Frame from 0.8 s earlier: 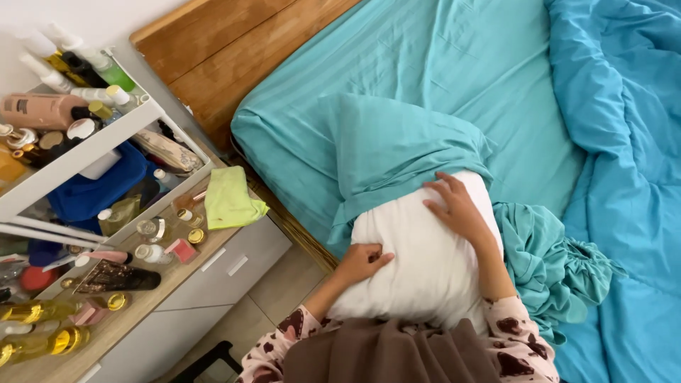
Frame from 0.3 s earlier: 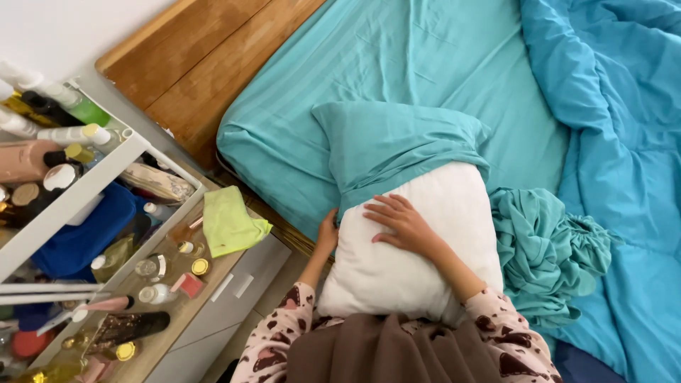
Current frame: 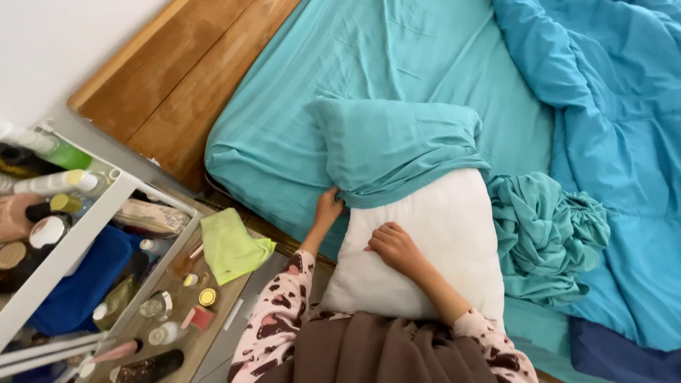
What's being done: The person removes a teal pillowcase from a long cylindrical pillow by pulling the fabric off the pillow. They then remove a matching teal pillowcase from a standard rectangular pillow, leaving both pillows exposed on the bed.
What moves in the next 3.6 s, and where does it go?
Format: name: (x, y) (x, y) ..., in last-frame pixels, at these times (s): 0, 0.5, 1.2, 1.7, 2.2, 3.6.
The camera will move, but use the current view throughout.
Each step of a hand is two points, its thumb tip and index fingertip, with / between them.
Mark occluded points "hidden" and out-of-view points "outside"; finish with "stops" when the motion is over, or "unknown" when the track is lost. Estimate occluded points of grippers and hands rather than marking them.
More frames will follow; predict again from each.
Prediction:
white rectangular pillow: (413, 232) (426, 220) (417, 207) (419, 199) (414, 173) (392, 158)
teal pillowcase: (396, 144) (440, 124) (431, 111) (429, 117) (426, 115) (632, 225)
left hand: (340, 198)/(341, 187) (373, 101)/(377, 94) (395, 146)/(375, 131) (390, 152)/(379, 152) (407, 172)/(391, 178) (342, 175)/(341, 174)
right hand: (365, 250)/(374, 248) (376, 274)/(383, 277) (411, 147)/(417, 126) (368, 100)/(372, 99) (446, 76)/(449, 79) outside

